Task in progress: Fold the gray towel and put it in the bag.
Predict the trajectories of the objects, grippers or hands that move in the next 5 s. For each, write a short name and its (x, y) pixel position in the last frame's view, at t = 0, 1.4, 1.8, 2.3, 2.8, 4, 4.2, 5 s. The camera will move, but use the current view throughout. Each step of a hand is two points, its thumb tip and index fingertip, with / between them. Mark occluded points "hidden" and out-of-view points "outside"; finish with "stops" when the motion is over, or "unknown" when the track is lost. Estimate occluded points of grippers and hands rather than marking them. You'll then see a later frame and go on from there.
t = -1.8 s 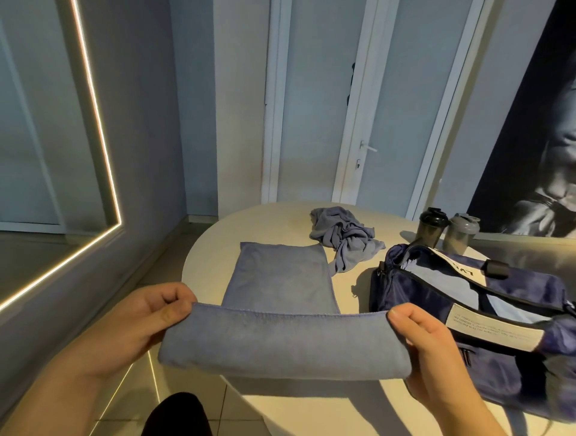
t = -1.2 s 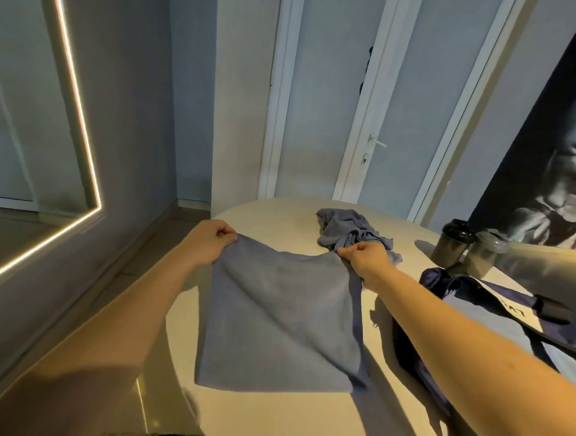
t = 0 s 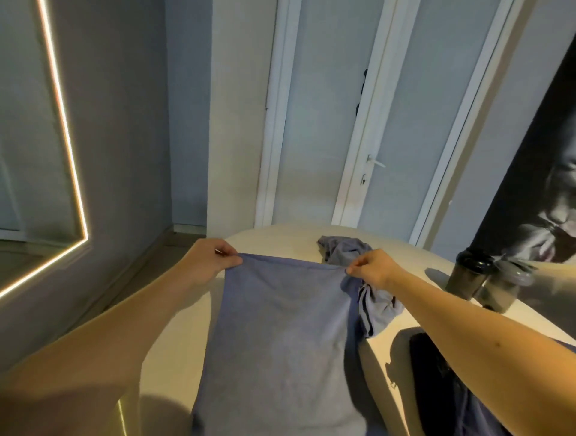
gray towel: (284, 346) (314, 294) (325, 297) (320, 312) (303, 310) outside outside outside
left hand: (239, 262)/(237, 260) (247, 161)/(234, 163) (237, 200)/(239, 182) (233, 208)/(240, 197) (221, 201)/(224, 212) outside outside (251, 348)/(249, 322)
right hand: (349, 272)/(351, 278) (464, 208)/(453, 206) (465, 199)/(453, 200) (451, 218)/(437, 204) (421, 226)/(413, 229) outside outside (306, 353)/(321, 327)

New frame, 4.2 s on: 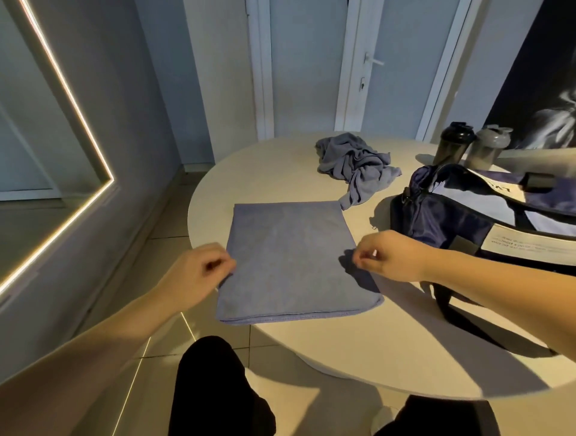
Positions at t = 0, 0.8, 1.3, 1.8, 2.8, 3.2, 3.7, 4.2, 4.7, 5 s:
left hand: (232, 264)/(232, 272) (266, 217)/(261, 203) (288, 240)/(281, 218) (281, 313)/(276, 288) (220, 307)/(221, 295) (218, 279)/(217, 275) (219, 236)/(221, 242) (224, 222)/(222, 230) (223, 224)/(216, 221) (273, 239)/(255, 222)
right hand: (358, 263)/(356, 266) (306, 213)/(318, 201) (311, 239)/(320, 217) (364, 303)/(352, 283) (374, 296)/(361, 294) (386, 293)/(377, 293) (355, 234)/(351, 240) (335, 225)/(337, 235) (335, 220)/(344, 231) (301, 233)/(308, 217)

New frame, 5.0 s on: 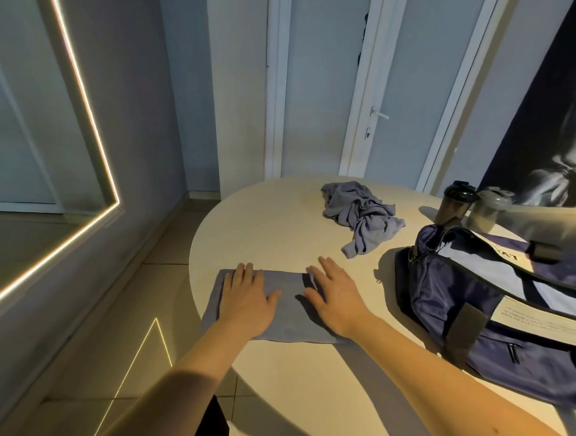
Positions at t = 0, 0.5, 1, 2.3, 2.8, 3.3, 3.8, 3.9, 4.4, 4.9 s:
gray towel: (286, 307) (288, 311) (306, 321) (322, 335) (314, 324) (302, 315) stops
left hand: (275, 287)/(258, 266) (272, 298)/(258, 275) (369, 425)/(361, 371) (312, 336)/(306, 351) (294, 296)/(289, 306) (272, 291)/(269, 298) (263, 290)/(265, 286) (270, 286)/(272, 279) (288, 304)/(279, 287) (283, 317)/(282, 298)
right hand: (305, 285)/(312, 267) (321, 288)/(322, 281) (367, 331)/(376, 327) (371, 385)/(365, 345) (345, 291)/(341, 296) (322, 277)/(332, 295) (324, 275)/(331, 297) (323, 276)/(330, 296) (319, 270)/(323, 289) (319, 267)/(323, 275)

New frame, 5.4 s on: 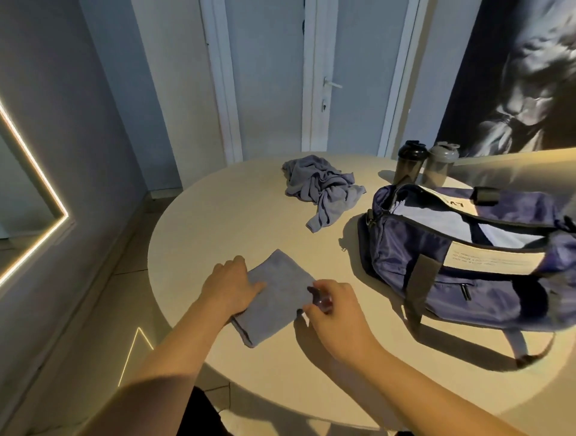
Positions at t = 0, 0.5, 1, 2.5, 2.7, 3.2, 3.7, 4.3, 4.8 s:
gray towel: (273, 297) (267, 298) (335, 259) (458, 224) (465, 225) (488, 221) (486, 225) (514, 229) (503, 223)
navy duffel bag: (477, 256) (477, 256) (477, 256) (458, 275) (447, 270) (453, 271) (443, 271) (441, 268) (442, 267)
left hand: (261, 281)/(243, 277) (272, 290)/(261, 280) (359, 275)/(330, 248) (457, 218)/(441, 205) (467, 226)/(440, 206) (513, 235)/(461, 214) (511, 257)/(464, 224) (516, 259)/(496, 239) (533, 236)/(481, 223)
right hand: (309, 302)/(309, 290) (300, 303)/(299, 299) (364, 243)/(350, 243) (507, 255)/(530, 284) (551, 251)/(567, 272) outside/(575, 268) (564, 234)/(551, 225) (555, 205)/(554, 218) (559, 198)/(566, 215)

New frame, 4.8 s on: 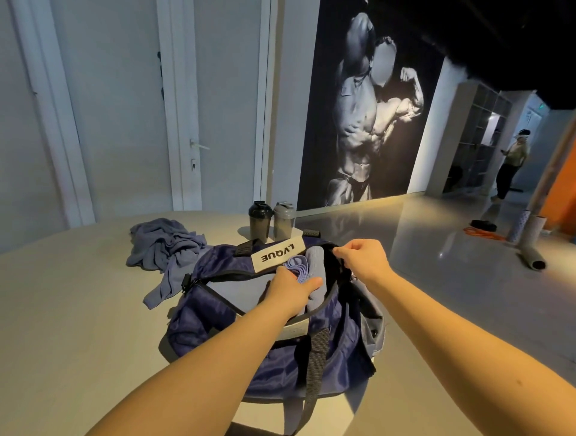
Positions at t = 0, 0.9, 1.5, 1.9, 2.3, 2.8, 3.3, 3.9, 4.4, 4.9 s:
gray towel: (308, 274) (324, 288) (294, 279) (322, 310) (318, 298) (313, 285) (296, 291) stops
navy duffel bag: (275, 322) (279, 325) (274, 325) (276, 326) (274, 325) (275, 325) (290, 324) (255, 294) stops
left hand: (324, 283)/(296, 275) (323, 306)/(324, 293) (342, 302)/(327, 301) (326, 299)/(316, 291) (322, 275)/(324, 284) (315, 293)/(318, 283) (310, 276)/(291, 295) (145, 283)/(140, 292) (149, 247)/(145, 245) (136, 208)/(139, 213)
right hand: (335, 250)/(341, 263) (341, 266)/(341, 263) (350, 321)/(339, 323) (341, 272)/(329, 269) (341, 265)/(327, 257) (348, 262)/(332, 255) (328, 255)/(323, 260) (169, 261)/(170, 266) (170, 241)/(174, 229) (172, 214)/(168, 216)

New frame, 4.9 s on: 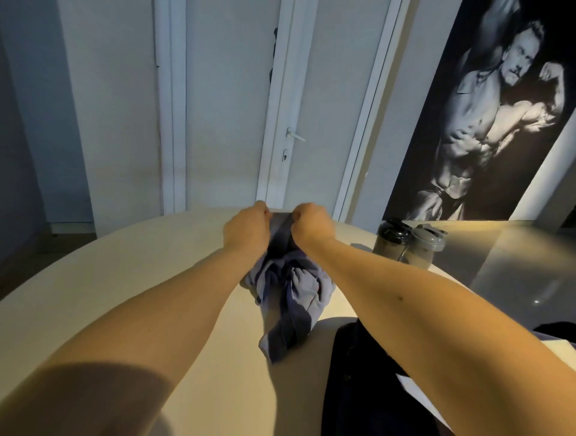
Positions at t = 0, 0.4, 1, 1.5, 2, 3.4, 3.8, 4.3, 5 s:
gray towel: (279, 245) (278, 203) (279, 256) (305, 303) (215, 300) (144, 288) (162, 341) (165, 403) outside
left hand: (264, 210)/(263, 215) (292, 157)/(275, 154) outside outside unknown
right hand: (304, 224)/(297, 226) (322, 93)/(306, 100) outside outside outside outside (271, 145)/(267, 143) (245, 291)/(242, 296) outside

